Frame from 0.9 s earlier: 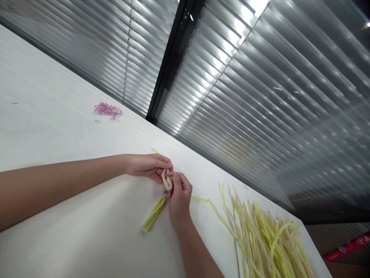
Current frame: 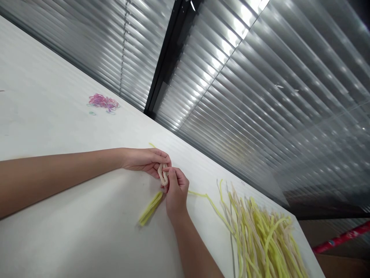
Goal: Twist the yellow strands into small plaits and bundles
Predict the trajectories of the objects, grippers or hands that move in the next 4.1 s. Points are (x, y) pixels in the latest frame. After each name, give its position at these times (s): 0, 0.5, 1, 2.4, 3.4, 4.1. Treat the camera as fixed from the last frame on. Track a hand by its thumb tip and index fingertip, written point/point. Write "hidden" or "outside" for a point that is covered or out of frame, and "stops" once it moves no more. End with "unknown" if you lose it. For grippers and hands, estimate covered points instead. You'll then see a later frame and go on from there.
folded beige strand: (163, 175) (163, 175) (163, 175) (162, 174) (146, 175) (142, 183)
right hand: (172, 167)/(164, 173) (172, 168)/(163, 173) (172, 168)/(163, 173) (169, 168)/(161, 171) (163, 174)/(161, 168) (159, 180)/(154, 174)

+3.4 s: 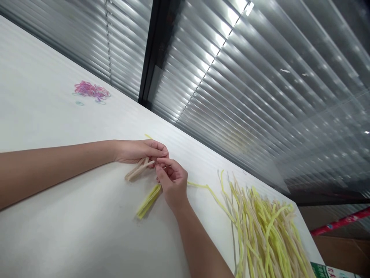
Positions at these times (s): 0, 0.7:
folded beige strand: (140, 168) (136, 177)
right hand: (159, 167)/(156, 160) (154, 173)/(149, 167)

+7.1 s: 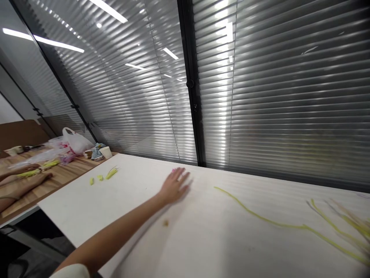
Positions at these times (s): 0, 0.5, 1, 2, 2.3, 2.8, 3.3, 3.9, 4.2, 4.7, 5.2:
single yellow strand: (260, 218) (260, 218) (254, 186) (257, 178) (256, 168) (262, 175) (280, 168) (289, 160) (288, 161) (264, 172) (264, 172)
left hand: (187, 185)/(189, 173) (287, 241)/(288, 220) (265, 220)/(270, 222) (256, 201)/(254, 198) (243, 190)/(243, 190) (235, 187)/(223, 176) (231, 184)/(226, 181) (246, 193)/(243, 193) (240, 188)/(235, 185) (240, 190)/(237, 186) (242, 189)/(240, 188)

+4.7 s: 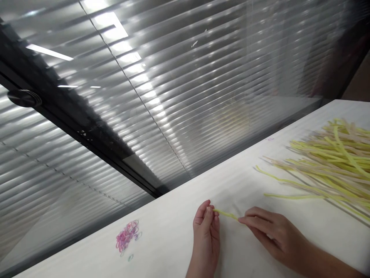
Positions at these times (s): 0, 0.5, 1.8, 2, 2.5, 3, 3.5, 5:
left hand: (211, 208)/(207, 203) (213, 207)/(210, 204) (217, 211)/(216, 206) (220, 212)/(218, 208) (220, 213)/(217, 214) (214, 211)/(212, 218) (212, 209)/(210, 217) (226, 214)/(227, 218)
right hand: (254, 227)/(237, 223) (256, 229)/(238, 225) (259, 224)/(240, 217) (259, 224)/(240, 217) (258, 225)/(239, 218) (245, 229)/(234, 204) (248, 223)/(235, 212) (249, 228)/(235, 222)

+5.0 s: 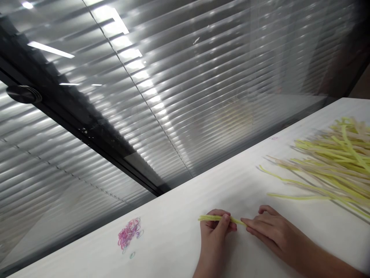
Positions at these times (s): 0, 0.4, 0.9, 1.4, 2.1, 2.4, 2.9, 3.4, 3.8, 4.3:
single yellow strand: (232, 220) (234, 217) (236, 218) (236, 217) (237, 221) (238, 218) (242, 218) (246, 223) stops
left hand: (228, 213)/(229, 217) (222, 211)/(221, 210) (225, 211)/(228, 213) (226, 211)/(229, 212) (233, 215)/(233, 215) (228, 213)/(230, 213) (234, 216)/(235, 217) (243, 225)/(244, 225) (243, 225)/(244, 224) (242, 227)/(248, 227)
right hand: (252, 228)/(238, 222) (254, 227)/(240, 220) (254, 231)/(241, 219) (255, 227)/(242, 219) (253, 230)/(240, 224) (253, 227)/(239, 216) (256, 223)/(247, 214) (255, 222)/(243, 201) (255, 225)/(243, 215) (254, 225)/(238, 213)

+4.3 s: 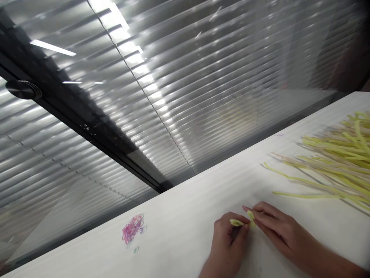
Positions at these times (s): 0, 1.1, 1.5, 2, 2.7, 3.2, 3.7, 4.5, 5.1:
left hand: (246, 225)/(252, 225) (248, 226)/(254, 226) (252, 228)/(256, 227) (246, 219)/(246, 221) (248, 224)/(249, 223) (250, 228)/(255, 227) (251, 228)/(256, 227) (250, 227)/(251, 216) (242, 220)/(246, 221)
right hand: (259, 223)/(241, 211) (259, 224)/(250, 215) (258, 226)/(243, 212) (258, 221)/(242, 203) (257, 226)/(239, 212) (257, 227)/(242, 217) (258, 227)/(242, 215) (261, 225)/(240, 208) (257, 227)/(239, 208)

